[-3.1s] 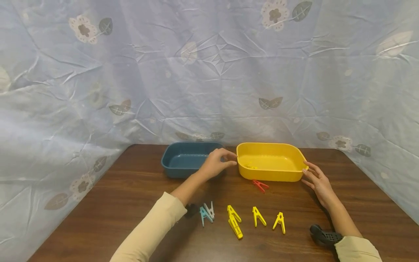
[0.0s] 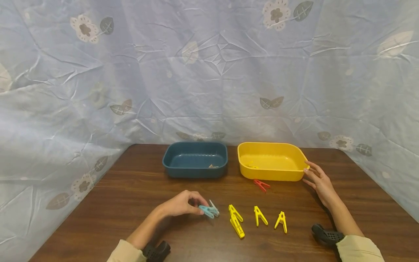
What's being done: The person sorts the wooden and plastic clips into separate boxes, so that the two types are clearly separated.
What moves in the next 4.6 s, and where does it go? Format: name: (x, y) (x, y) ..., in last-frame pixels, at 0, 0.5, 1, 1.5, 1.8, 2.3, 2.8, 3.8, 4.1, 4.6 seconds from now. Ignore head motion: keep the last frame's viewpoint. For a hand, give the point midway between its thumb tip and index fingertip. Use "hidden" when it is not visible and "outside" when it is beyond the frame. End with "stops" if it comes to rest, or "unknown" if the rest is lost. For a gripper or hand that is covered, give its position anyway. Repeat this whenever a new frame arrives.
light blue plastic clip: (208, 210) (211, 199) (217, 189) (230, 179) (238, 174) (248, 166) (254, 162) stops
left hand: (205, 209) (209, 198) (214, 188) (227, 179) (235, 173) (246, 166) (252, 161) stops

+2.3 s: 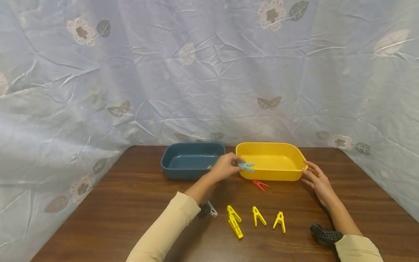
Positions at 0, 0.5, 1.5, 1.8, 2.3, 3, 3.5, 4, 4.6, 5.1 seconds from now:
light blue plastic clip: (246, 167) (252, 162) (255, 163) (255, 163) (255, 163) (255, 167) hidden hidden hidden hidden
left hand: (244, 166) (250, 161) (252, 163) (252, 162) (252, 162) (252, 161) (252, 161) (242, 160) (222, 185) (207, 202)

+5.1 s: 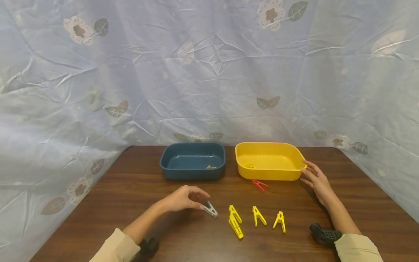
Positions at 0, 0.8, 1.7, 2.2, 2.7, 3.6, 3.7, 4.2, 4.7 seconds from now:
pale grey plastic clip: (211, 210) (214, 210) (224, 196) (231, 182) (240, 172) (249, 160) stops
left hand: (207, 202) (210, 208) (219, 196) (227, 183) (236, 173) (246, 160) stops

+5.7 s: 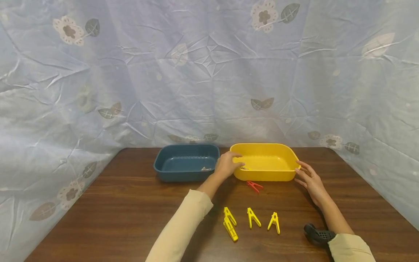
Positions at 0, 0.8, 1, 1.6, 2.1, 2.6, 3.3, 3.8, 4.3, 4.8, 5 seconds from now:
yellow plastic clip: (229, 215) (229, 215) (229, 215) (230, 213) (229, 212) (229, 205) (232, 198) (233, 196) (237, 187) (238, 179) (239, 177)
left hand: (242, 159) (232, 196) (227, 207) (229, 212) (226, 211) (226, 204) (229, 197) (230, 194) (234, 186) (235, 179) (236, 177)

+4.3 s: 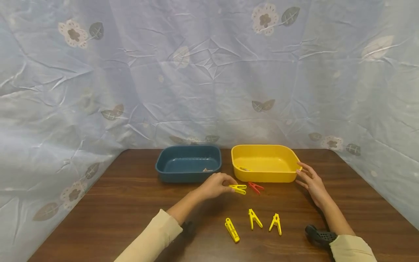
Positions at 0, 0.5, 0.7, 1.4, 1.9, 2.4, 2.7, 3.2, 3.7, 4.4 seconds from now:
yellow plastic clip: (238, 188) (240, 180) (241, 178) (241, 165) (245, 162) (251, 165) (252, 165) (257, 170) stops
left hand: (235, 187) (236, 180) (237, 178) (238, 164) (243, 162) (250, 165) (250, 165) (250, 164) (250, 162) (241, 211)

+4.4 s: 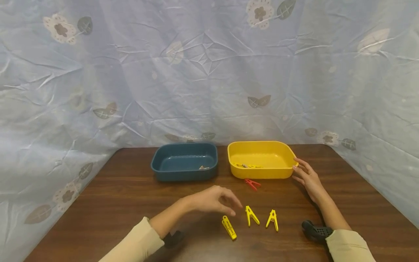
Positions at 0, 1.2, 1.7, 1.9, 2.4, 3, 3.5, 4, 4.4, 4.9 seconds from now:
yellow plastic clip: (229, 228) (229, 215) (231, 203) (233, 197) (237, 182) (242, 169) (242, 160) (249, 159) stops
left hand: (237, 209) (225, 216) (227, 203) (229, 196) (233, 182) (237, 170) (241, 161) (248, 160) stops

